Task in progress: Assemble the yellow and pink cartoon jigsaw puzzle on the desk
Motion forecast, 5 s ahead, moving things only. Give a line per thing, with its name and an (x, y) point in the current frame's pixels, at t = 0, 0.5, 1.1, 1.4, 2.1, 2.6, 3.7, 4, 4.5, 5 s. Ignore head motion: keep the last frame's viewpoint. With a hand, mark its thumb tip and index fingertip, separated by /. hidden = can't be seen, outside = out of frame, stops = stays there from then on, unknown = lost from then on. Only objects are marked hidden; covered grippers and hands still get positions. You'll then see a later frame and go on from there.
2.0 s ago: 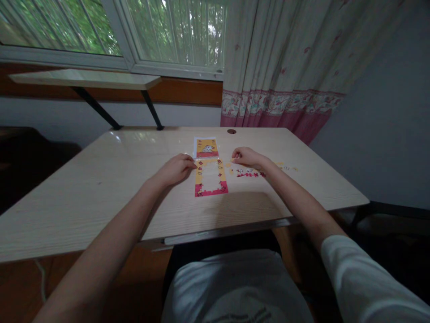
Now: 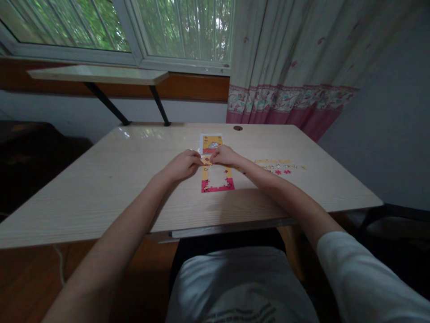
yellow jigsaw piece: (210, 161) (209, 162) (210, 163) (212, 163) (244, 156) stops
right hand: (211, 162)/(211, 161) (210, 162)/(212, 162) (212, 166)/(213, 165) (214, 165)/(215, 166) (246, 155)/(246, 155) (291, 150)/(292, 151) (287, 161)/(293, 161) (283, 157)/(286, 158) (265, 163)/(265, 163) (264, 163)/(268, 163)

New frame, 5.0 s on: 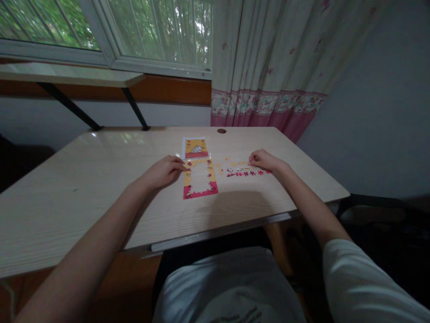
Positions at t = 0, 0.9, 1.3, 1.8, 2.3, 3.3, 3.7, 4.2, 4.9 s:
yellow jigsaw piece: (249, 162) (245, 154) (239, 149) (232, 154) (196, 163) (193, 165) stops
right hand: (248, 165)/(251, 164) (243, 156)/(244, 156) (240, 148)/(243, 148) (231, 156)/(233, 153) (197, 165)/(198, 164) (195, 168)/(195, 168) (195, 168)/(195, 168) (194, 167)/(191, 168) (202, 163)/(198, 165)

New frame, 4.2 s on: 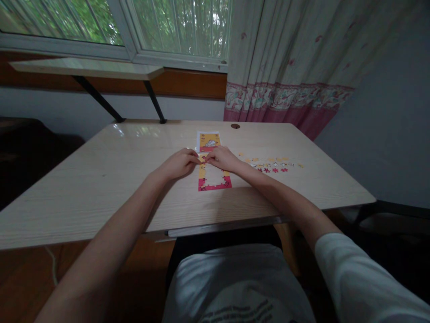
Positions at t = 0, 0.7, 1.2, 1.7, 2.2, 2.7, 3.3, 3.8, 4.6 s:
right hand: (208, 160)/(205, 161) (216, 157)/(212, 159) (214, 158)/(209, 160) (213, 159)/(208, 161) (225, 152)/(221, 153) (225, 153)/(221, 155) (219, 154)/(213, 156) (228, 153)/(221, 155) (245, 149)/(239, 151)

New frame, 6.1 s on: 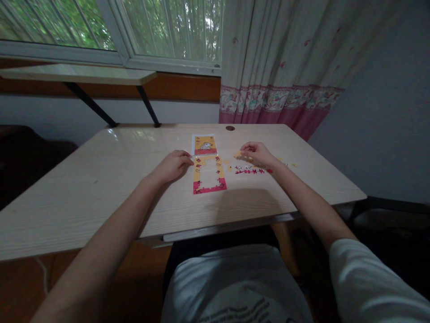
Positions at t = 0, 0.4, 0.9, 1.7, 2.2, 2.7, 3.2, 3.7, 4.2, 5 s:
yellow jigsaw piece: (239, 153) (227, 157) (207, 160) (205, 162) (206, 160) (243, 151) (242, 156) stops
left hand: (186, 164)/(193, 165) (192, 163)/(200, 163) (193, 164)/(202, 164) (194, 164)/(202, 164) (194, 164)/(202, 165) (193, 164)/(201, 164) (191, 164)/(201, 164) (190, 163)/(199, 165) (191, 164)/(199, 166) (188, 163)/(195, 163)
right hand: (238, 153)/(241, 152) (225, 157)/(228, 155) (208, 159)/(208, 160) (208, 160)/(207, 160) (210, 161)/(206, 159) (243, 152)/(243, 151) (242, 156)/(242, 157) (261, 147)/(259, 148) (274, 149)/(272, 151) (278, 155)/(278, 155)

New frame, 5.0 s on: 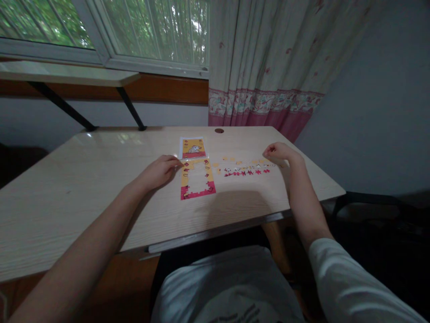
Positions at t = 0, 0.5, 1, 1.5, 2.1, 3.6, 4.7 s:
yellow jigsaw piece: (224, 159) (224, 159) (224, 159) (224, 159) (224, 158) (190, 171) (189, 170)
right hand: (266, 157)/(266, 157) (272, 161)/(276, 161) (270, 160)/(275, 160) (231, 158)/(229, 158) (228, 161)/(225, 159) (191, 171)/(192, 171) (190, 171)/(191, 172)

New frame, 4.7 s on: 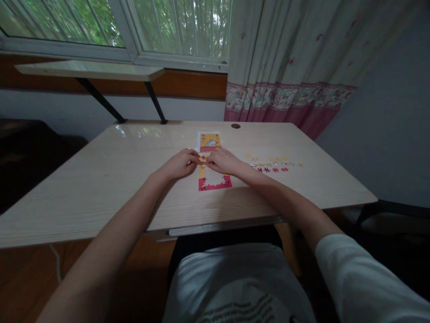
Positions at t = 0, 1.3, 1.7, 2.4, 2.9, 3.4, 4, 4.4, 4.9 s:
right hand: (207, 164)/(208, 165) (231, 152)/(227, 149) (261, 146)/(259, 148) (274, 152)/(274, 154) (257, 160)/(255, 159) (257, 160)/(256, 161) (254, 155)/(255, 155) (256, 157)/(256, 157) (277, 147)/(276, 148)

